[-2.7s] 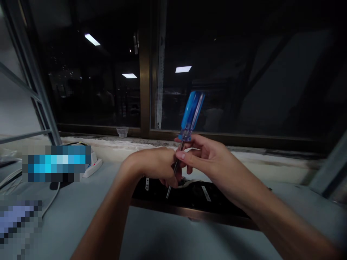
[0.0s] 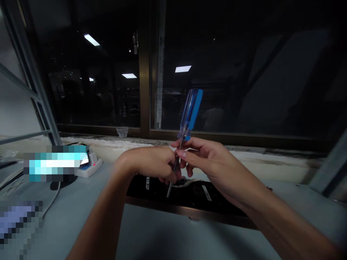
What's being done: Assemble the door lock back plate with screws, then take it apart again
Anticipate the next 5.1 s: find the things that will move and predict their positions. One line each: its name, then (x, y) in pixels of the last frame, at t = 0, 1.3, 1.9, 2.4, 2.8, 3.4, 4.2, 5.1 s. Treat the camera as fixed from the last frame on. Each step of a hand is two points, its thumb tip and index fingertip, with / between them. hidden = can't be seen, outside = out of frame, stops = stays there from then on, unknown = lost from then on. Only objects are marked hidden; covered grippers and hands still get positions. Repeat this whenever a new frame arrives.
blue-handled screwdriver: (184, 136) (184, 135) (192, 135) (188, 135) (193, 136) (183, 136) (190, 135) (190, 135)
left hand: (175, 181)/(182, 182) (178, 180)/(182, 182) (190, 182)/(181, 178) (189, 183)/(181, 179) (190, 181)/(186, 177) (184, 178)/(182, 179) (188, 175)/(183, 177) (190, 180)/(180, 176)
right hand: (176, 152)/(171, 151) (177, 151)/(178, 153) (174, 152)/(181, 151) (172, 157)/(179, 149) (174, 151)/(182, 151) (174, 153)/(177, 152) (177, 150)/(181, 149) (175, 150)/(185, 154)

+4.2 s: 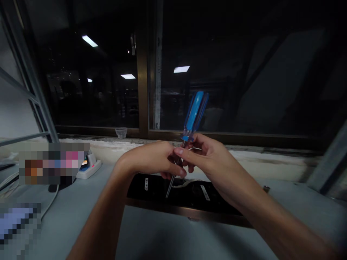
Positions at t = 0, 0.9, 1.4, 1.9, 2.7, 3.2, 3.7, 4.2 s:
blue-handled screwdriver: (188, 136) (188, 135) (186, 136) (185, 137) (191, 137) (187, 138) (185, 138) (180, 137)
left hand: (186, 175)/(182, 177) (188, 180)/(178, 176) (185, 182)/(182, 178) (179, 176)/(184, 178) (194, 181)/(192, 178) (186, 182)/(187, 185) (180, 183)/(184, 182) (176, 183)/(178, 181)
right hand: (175, 150)/(179, 150) (173, 151)/(184, 154) (171, 151)/(179, 154) (174, 149)/(173, 150) (174, 150)/(183, 153) (170, 154)/(177, 157) (171, 151)/(175, 156) (169, 154)/(172, 154)

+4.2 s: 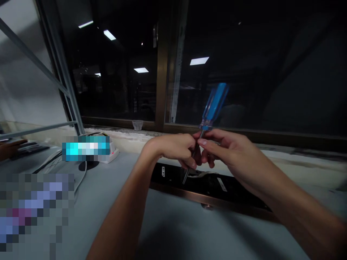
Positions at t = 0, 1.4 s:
blue-handled screwdriver: (205, 126) (250, 119)
right hand: (195, 140)/(195, 141) (217, 125)/(224, 128)

